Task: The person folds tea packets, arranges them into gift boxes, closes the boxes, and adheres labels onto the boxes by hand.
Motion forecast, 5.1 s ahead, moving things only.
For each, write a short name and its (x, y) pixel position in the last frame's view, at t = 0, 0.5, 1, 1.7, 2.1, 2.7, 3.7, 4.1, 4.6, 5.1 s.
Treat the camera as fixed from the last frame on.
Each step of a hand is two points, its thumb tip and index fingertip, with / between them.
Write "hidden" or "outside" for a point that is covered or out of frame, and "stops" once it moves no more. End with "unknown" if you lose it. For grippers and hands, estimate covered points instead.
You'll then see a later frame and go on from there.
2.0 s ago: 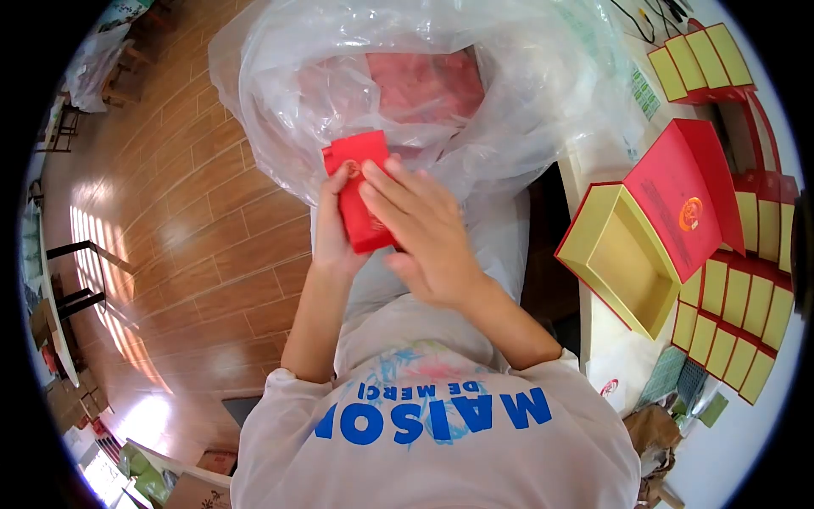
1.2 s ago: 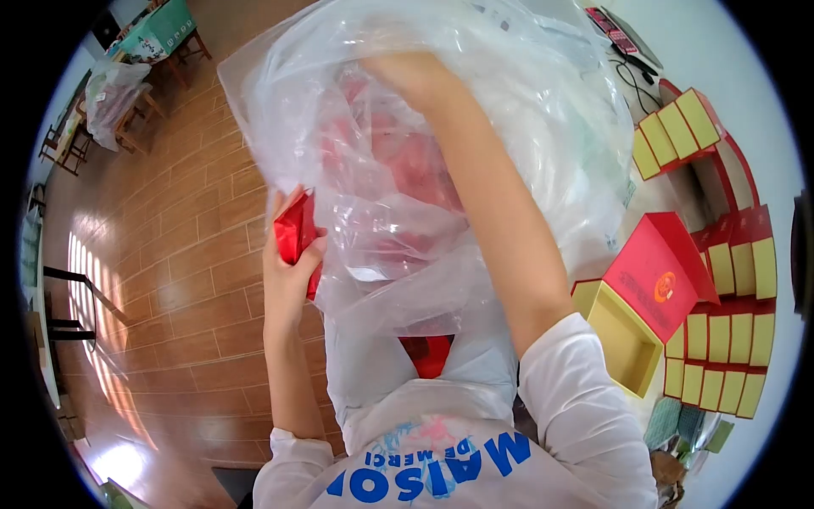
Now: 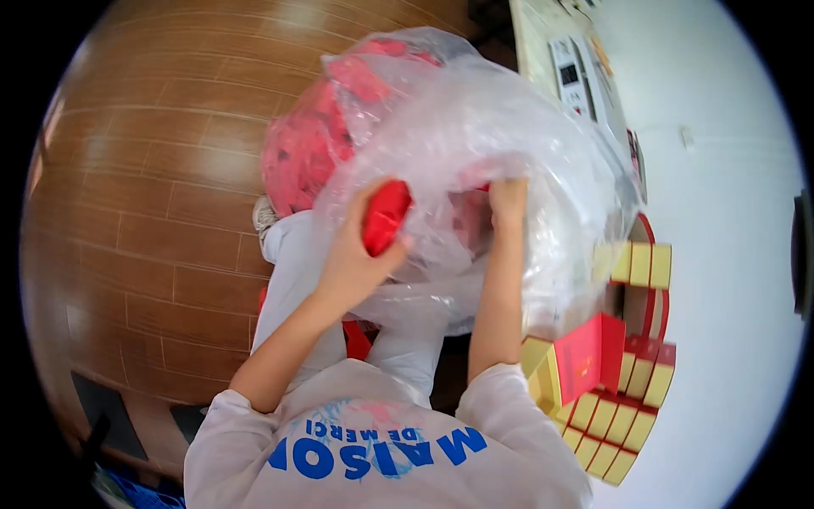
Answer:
stack of red tea packets: (385, 216) (436, 343) (428, 350) (439, 337) (428, 332) (449, 339) (414, 383) (384, 366) (386, 331) (395, 350)
red foil tea packet: hidden (466, 356) (455, 357) (469, 338) (447, 330) (461, 340) (445, 373) (430, 345) (425, 334) (441, 360)
left hand: (404, 241)/(387, 181) (461, 356)/(450, 331) (456, 368)/(440, 312) (458, 358)/(451, 296) (444, 354)/(437, 293) (451, 356)/(448, 296) (447, 388)/(428, 368) (395, 354)/(398, 349) (410, 324)/(393, 273) (408, 352)/(417, 317)
right hand: (499, 163)/(500, 155) (509, 310)/(480, 315) (483, 346)/(487, 333) (477, 354)/(502, 343) (476, 356)/(501, 329) (472, 348)/(486, 332) (457, 369)/(461, 356) (461, 347)/(460, 341) (448, 358)/(451, 358) (460, 364)/(472, 348)

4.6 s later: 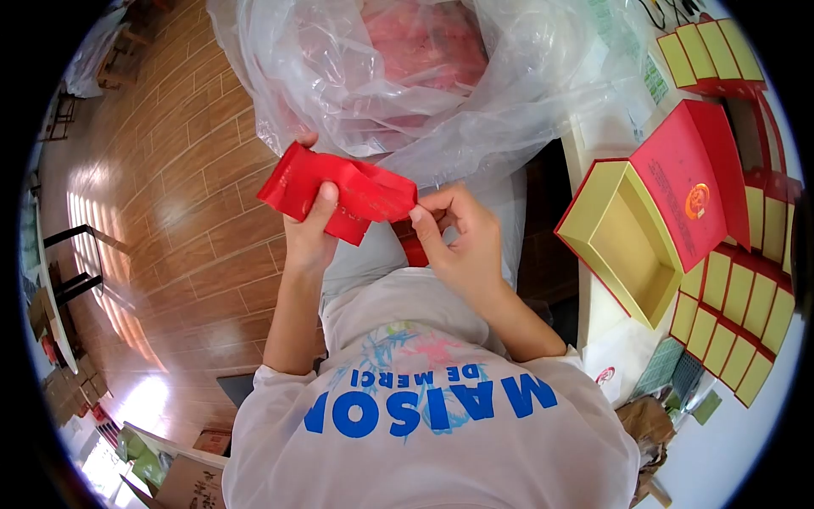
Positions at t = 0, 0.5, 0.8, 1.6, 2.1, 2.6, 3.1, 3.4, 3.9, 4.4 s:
stack of red tea packets: (312, 201) (316, 218) (342, 219) (358, 211) (360, 195) (258, 176) (239, 103) (244, 103) (253, 81) (308, 138)
red foil tea packet: (360, 187) (378, 213) (407, 213) (386, 209) (324, 184) (269, 163) hidden hidden hidden hidden
left hand: (322, 182)/(305, 140) (349, 217)/(327, 170) (353, 188)/(352, 166) (351, 180)/(386, 177) (401, 218)/(344, 151) (296, 176)/(246, 139) (254, 127)/(229, 65) (258, 123)/(234, 67) (275, 91)/(235, 69) (324, 136)/(326, 103)
right hand: (414, 210)/(421, 209) (396, 210)/(402, 181) (411, 167)/(394, 176) (395, 232)/(390, 206) (379, 198)/(379, 172) (392, 3)/outside (380, 10)/(380, 8) (374, 6)/(373, 5) outside (425, 86)/(409, 91)

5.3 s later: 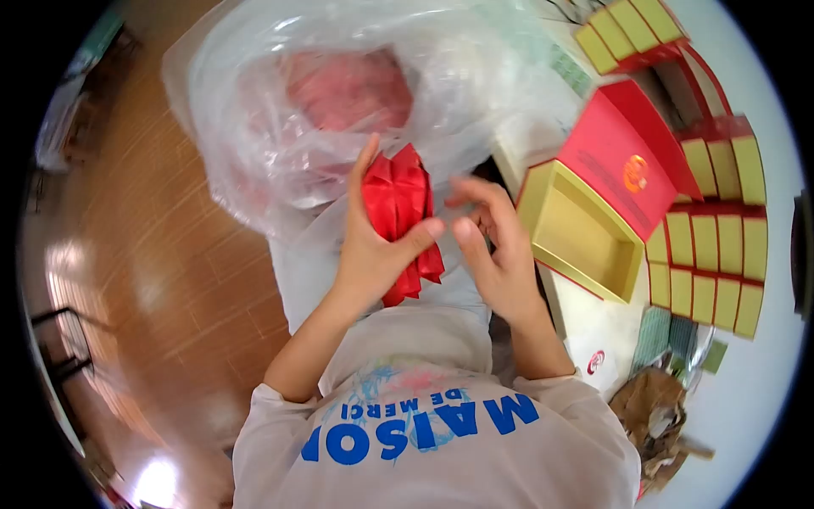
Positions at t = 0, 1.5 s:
stack of red tea packets: (392, 210) (559, 246)
left hand: (441, 219)/(374, 143) (575, 196)/(581, 178)
right hand: (450, 233)/(455, 196) (572, 207)/(580, 204)

